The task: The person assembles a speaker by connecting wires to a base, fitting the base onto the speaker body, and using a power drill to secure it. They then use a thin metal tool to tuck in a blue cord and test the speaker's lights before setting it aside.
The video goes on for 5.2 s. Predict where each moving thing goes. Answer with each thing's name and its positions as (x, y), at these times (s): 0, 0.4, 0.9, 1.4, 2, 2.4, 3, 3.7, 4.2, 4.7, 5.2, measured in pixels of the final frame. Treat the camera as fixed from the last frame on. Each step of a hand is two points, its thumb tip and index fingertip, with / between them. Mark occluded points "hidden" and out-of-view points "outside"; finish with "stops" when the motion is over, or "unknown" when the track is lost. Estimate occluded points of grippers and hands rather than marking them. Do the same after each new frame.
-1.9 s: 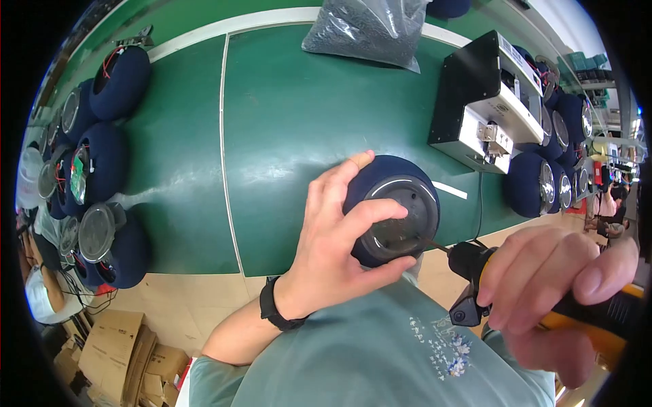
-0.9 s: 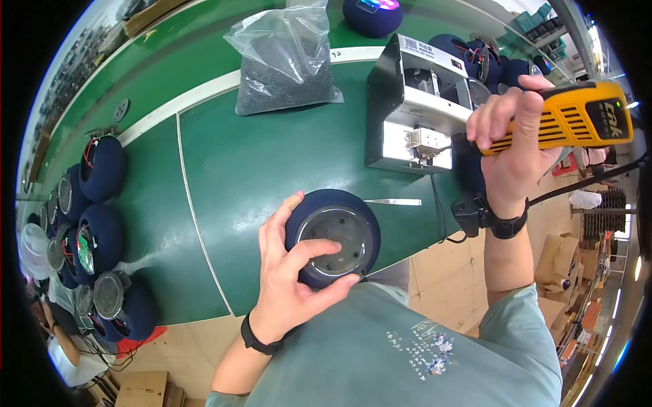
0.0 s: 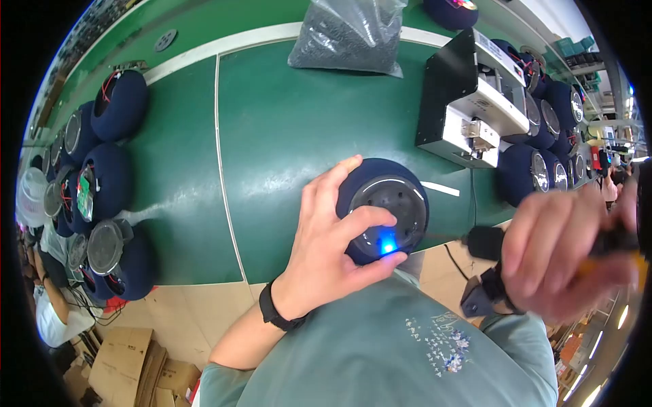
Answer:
navy round speaker with LED lights: (383, 211) (391, 208) (397, 206) (392, 202) (373, 206) (372, 208) outside outside stops
yellow and black power drill: (576, 249) (507, 310) (433, 343) (590, 251) hidden hidden hidden hidden hidden hidden hidden
navy round speaker body with red wires: (119, 104) (119, 104) (119, 104) (119, 104) (119, 104) (119, 104) (119, 104) (128, 97) (331, 205) (359, 199) (359, 199)
dark translucent round speaker base: (128, 66) (128, 66) (128, 66) (128, 66) (128, 66) (128, 66) (128, 66) (134, 64) (385, 249) (372, 272) (391, 191)
left hand: (388, 255)/(389, 221) (390, 254)/(394, 212) (394, 248)/(366, 177) (395, 254)/(357, 176) (337, 250)/(339, 213) (337, 253)/(340, 240) (197, 272)/(176, 238) (130, 105)/(113, 93) (282, 241)/(297, 231) (332, 289)/(314, 255) (361, 228)/(329, 149)
right hand: (635, 254)/(627, 178) outside/(584, 282) outside/(521, 308) (636, 261)/(627, 191) (365, 271)/(382, 170) (366, 264)/(376, 171) (230, 5)/outside outside (409, 204)/(425, 151) (382, 284)/(394, 276) (401, 221)/(389, 178)

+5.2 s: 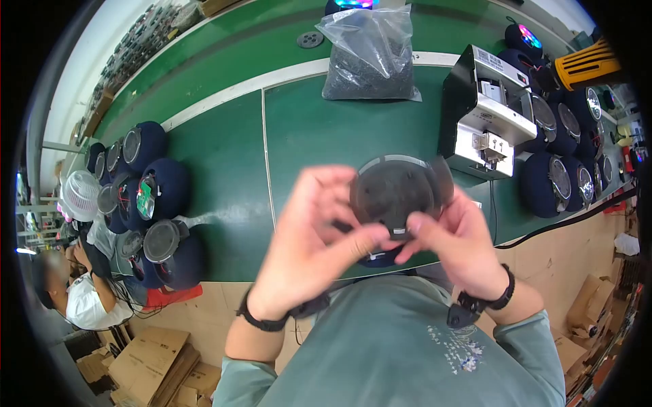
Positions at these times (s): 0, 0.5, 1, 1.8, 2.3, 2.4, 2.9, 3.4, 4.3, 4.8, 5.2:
navy round speaker body with red wires: (381, 252) (395, 206) (373, 219) (374, 220) (374, 211) (379, 212) (374, 222) (380, 222) (394, 224) (394, 235) (389, 233)
dark translucent round speaker base: (395, 195) (377, 249) (421, 225) (414, 226) (411, 217) (414, 216) (414, 231) (415, 233) (442, 212) (440, 233) (436, 242)
left hand: (373, 226)/(349, 166) (386, 225)/(408, 159) (382, 227)/(392, 206) (337, 248)/(353, 227) (356, 241)/(374, 243) (353, 242)/(364, 245) (324, 224)/(345, 218) (367, 259)/(349, 245) (367, 252)/(366, 189) (355, 243)/(379, 185) (351, 235)/(369, 186)
right hand: (406, 221)/(400, 188) (396, 293)/(400, 227) (432, 272)/(438, 175) (424, 271)/(433, 179) (425, 261)/(427, 176) (428, 260)/(428, 175) (408, 278)/(430, 200) (422, 281)/(417, 221) (462, 245)/(447, 194) (439, 232)/(427, 206) (441, 269)/(431, 228)

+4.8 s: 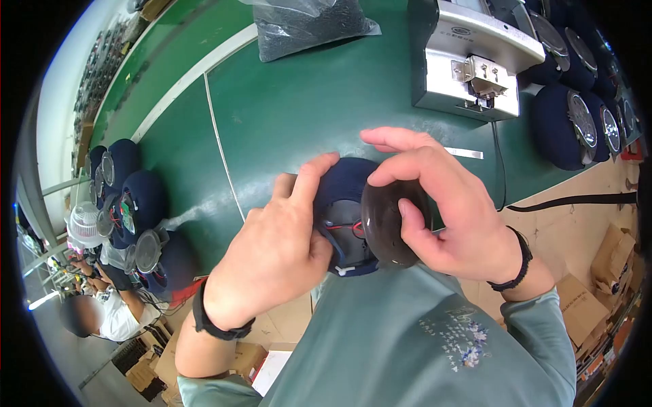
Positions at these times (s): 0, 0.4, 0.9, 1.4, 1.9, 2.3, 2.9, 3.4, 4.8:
navy round speaker body with red wires: (354, 214) (348, 211) (343, 209) (350, 210) (335, 216) (335, 217) (337, 216) (339, 212) (359, 204)
dark translucent round speaker base: (395, 222) (386, 235) (387, 237) (397, 223) (372, 237) (371, 225) (364, 231) (358, 225) (361, 220)
left hand: (305, 231)/(322, 153) (300, 221)/(313, 156) (337, 261)/(327, 248) (353, 245)/(334, 239) (309, 248)/(310, 226) (314, 248)/(307, 229) (309, 243)/(302, 229) (355, 278)/(334, 190) (374, 262)/(349, 170)
right hand: (411, 207)/(380, 178) (418, 257)/(378, 215) (422, 265)/(373, 217) (402, 280)/(397, 205) (372, 275)/(360, 223) (385, 284)/(368, 216) (378, 275)/(355, 229) (376, 274)/(353, 226) unknown

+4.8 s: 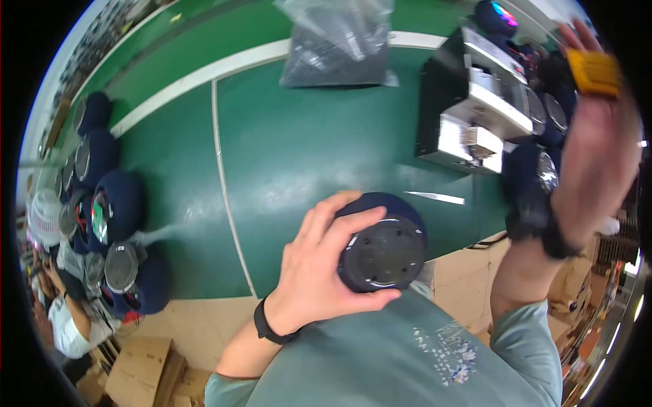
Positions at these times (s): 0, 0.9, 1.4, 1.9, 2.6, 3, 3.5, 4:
yellow and black power drill: (593, 73) (609, 140) (545, 229) (506, 283) (421, 298) (620, 148) (619, 151) (597, 114)

